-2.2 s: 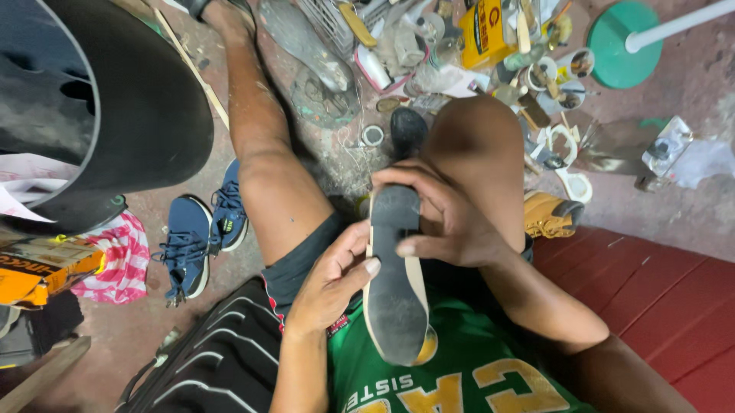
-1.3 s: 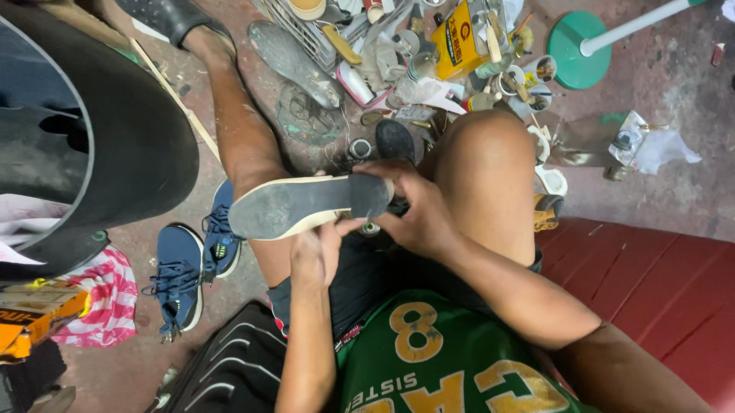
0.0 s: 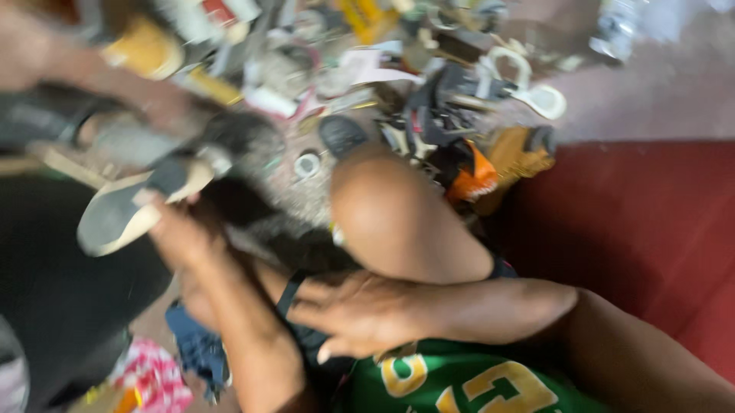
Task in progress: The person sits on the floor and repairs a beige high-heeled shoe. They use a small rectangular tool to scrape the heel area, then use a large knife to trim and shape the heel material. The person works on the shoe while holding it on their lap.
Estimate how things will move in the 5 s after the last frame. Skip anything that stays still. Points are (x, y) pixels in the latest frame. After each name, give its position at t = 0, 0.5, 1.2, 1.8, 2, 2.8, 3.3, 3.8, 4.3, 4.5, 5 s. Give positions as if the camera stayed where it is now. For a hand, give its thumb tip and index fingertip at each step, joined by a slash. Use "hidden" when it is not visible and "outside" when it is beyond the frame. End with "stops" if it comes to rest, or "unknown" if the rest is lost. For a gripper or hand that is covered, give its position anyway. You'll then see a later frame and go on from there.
beige high-heeled slingback shoe: (140, 206) (134, 209) (132, 203) (124, 195) (122, 195) (131, 203) (140, 193) (133, 197) (139, 203) stops
wooden-handled cobbler's hammer: hidden (495, 98) (465, 92) (453, 89) (453, 85) (440, 32) (294, 218) (317, 205) (317, 220) (269, 186) (198, 167)
left hand: (146, 191)/(148, 179) (123, 209)/(142, 173) (166, 191)/(139, 175) (162, 183)/(144, 172) (163, 181)/(142, 172) (175, 191)/(164, 187) (185, 187)/(180, 187) (182, 189)/(168, 184) (177, 189)/(170, 184) (173, 191)/(167, 189) (171, 183)/(181, 190)
right hand: (330, 360)/(294, 314) (343, 386)/(303, 366) (450, 98)/(453, 76) (448, 103)/(451, 86) (456, 108)/(459, 87) (375, 89)/(374, 68) (284, 254)/(279, 246) (314, 232)/(310, 228) (307, 250)/(304, 232) (263, 230)/(266, 211) (213, 219)/(204, 194)

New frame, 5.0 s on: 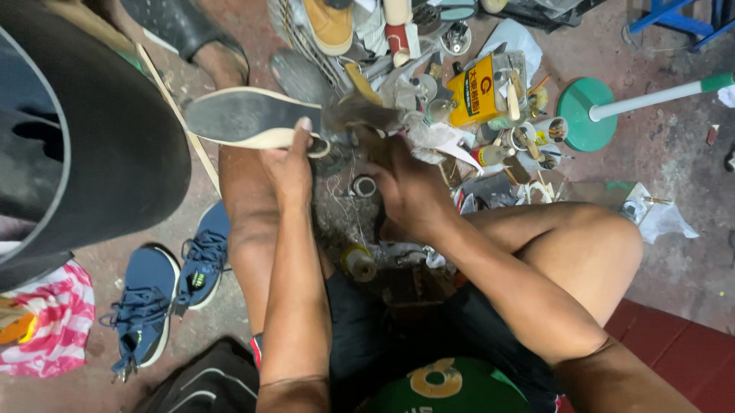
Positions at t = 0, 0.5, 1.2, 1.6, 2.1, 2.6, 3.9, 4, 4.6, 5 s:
wooden-handled cobbler's hammer: (370, 126) (392, 162) (451, 119) (415, 124) (389, 125) (398, 130) (382, 138) (369, 124) (405, 121) (413, 104)
right hand: (375, 169)/(380, 147) (380, 197)/(389, 172) (411, 164)/(409, 147) (395, 146)/(406, 119) (391, 162)/(400, 143) (398, 165)/(397, 143) (383, 168)/(391, 153) (380, 159)/(392, 137) (384, 162)/(393, 142) (396, 141)/(402, 124)

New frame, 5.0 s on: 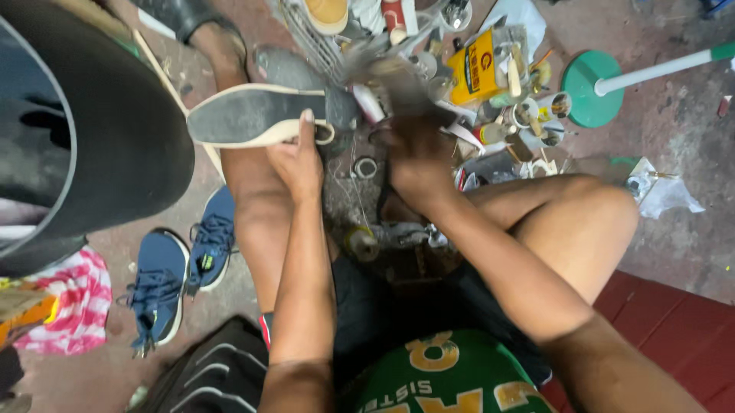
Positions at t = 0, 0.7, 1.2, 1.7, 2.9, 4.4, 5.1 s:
beige high-heeled slingback shoe: (269, 116) (277, 118) (277, 117) (266, 144) (318, 257) (351, 391) (360, 314)
wooden-handled cobbler's hammer: (404, 98) (351, 122) (404, 96) (409, 94) hidden hidden hidden
left hand: (307, 120)/(308, 133) (311, 120)/(313, 129) (312, 128)/(315, 143) (300, 143)/(303, 153) (306, 248)/(322, 226) (278, 396)/(318, 334) (345, 382)/(282, 296)
right hand: (389, 135)/(394, 118) (364, 152)/(373, 130) (387, 137)/(393, 124) (404, 136)/(404, 138) (335, 317)/(332, 257) outside/(365, 386) (349, 374)/(368, 336)

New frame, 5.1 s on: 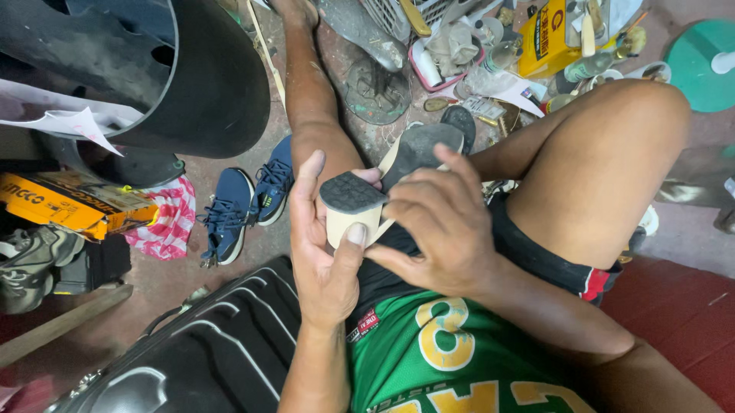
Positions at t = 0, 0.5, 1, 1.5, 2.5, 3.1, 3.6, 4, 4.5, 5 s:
beige high-heeled slingback shoe: (385, 184) (397, 177) (400, 173) (408, 178) (409, 183) (403, 226) (400, 230) (397, 222) (412, 242) (425, 252)
left hand: (359, 227)/(320, 159) (377, 224)/(339, 176) (371, 235)/(336, 181) (368, 253)/(334, 193) (390, 285)/(335, 216) (413, 288)/(372, 192) (432, 263)/(392, 193) (427, 248)/(388, 190) (386, 217)/(364, 162) (389, 206)/(367, 163)
right hand: (369, 247)/(389, 202) (379, 230)/(386, 183) (379, 233)/(383, 196) (380, 232)/(379, 216) (391, 243)/(383, 229) (420, 264)/(404, 202) (423, 266)/(403, 197) (414, 257)/(406, 189) (450, 192)/(404, 187) (453, 192)/(410, 200)

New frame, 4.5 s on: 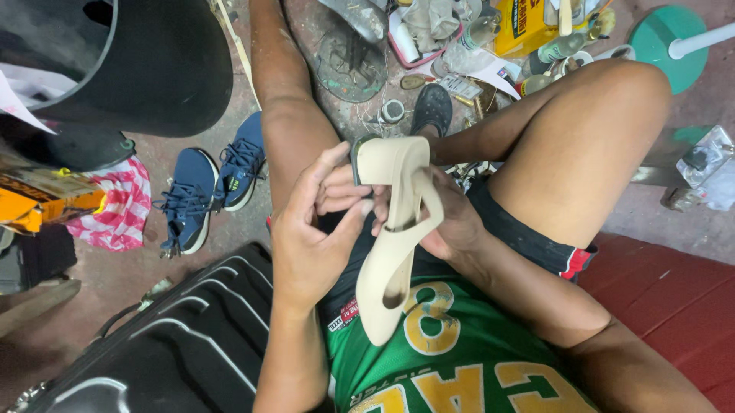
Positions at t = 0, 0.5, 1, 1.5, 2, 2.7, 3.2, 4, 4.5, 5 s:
beige high-heeled slingback shoe: (393, 229) (407, 240) (414, 238) (409, 240) (418, 242) (380, 196) (335, 199) (350, 183) (360, 181) (341, 142)
left hand: (366, 203)/(341, 143) (368, 191)/(344, 144) (373, 195)/(341, 152) (377, 199)/(340, 157) (380, 207)/(351, 171) (417, 254)/(353, 150) (290, 198)/(307, 142) (310, 168)/(334, 136) (324, 137)/(351, 123) (322, 128)/(344, 122)
right hand: (433, 177)/(385, 171) (437, 177)/(391, 185) (436, 178)/(391, 190) (436, 187)/(386, 197) (436, 207)/(393, 209) (382, 234)/(397, 158) (508, 173)/(520, 122) (554, 123)/(563, 96) (519, 156)/(541, 135) (499, 186)/(509, 160)

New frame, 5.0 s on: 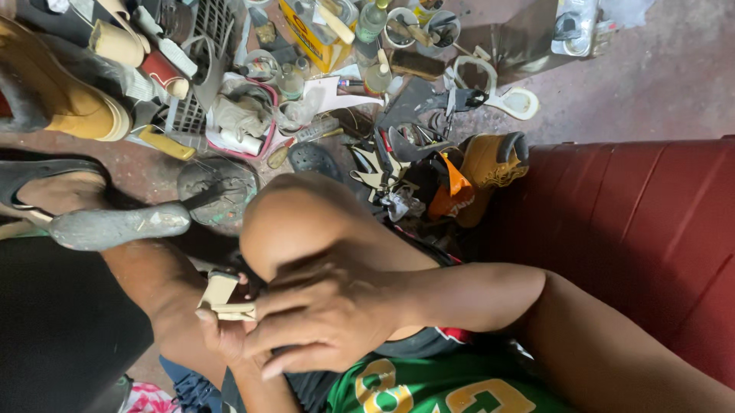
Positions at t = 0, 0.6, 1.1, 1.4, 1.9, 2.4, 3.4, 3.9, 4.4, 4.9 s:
beige high-heeled slingback shoe: (227, 303) (231, 305) (238, 309) (236, 312) (221, 376) (234, 412) (273, 344) (281, 317) (287, 308) (291, 307)
dark sandpaper sheet: (411, 143) (404, 143) (401, 143) (399, 144) (381, 117) (197, 382) (306, 280) (335, 335) (343, 314) (343, 307)
left hand: (196, 319)/(220, 280) (210, 319)/(226, 272) (254, 330)/(211, 286) (272, 327)/(205, 290) outside/(195, 314) outside/(227, 337) (312, 324)/(228, 322) (316, 306)/(234, 281) (324, 301)/(238, 273) (330, 302)/(243, 275)
right hand: (274, 374)/(259, 354) (355, 191)/(352, 184) (417, 168)/(418, 145) (414, 164)/(415, 152) (385, 121)/(383, 111) (278, 364)/(250, 288) (329, 279)/(310, 259) (332, 275)/(319, 259) (338, 276)/(338, 257) (341, 276)/(344, 251)

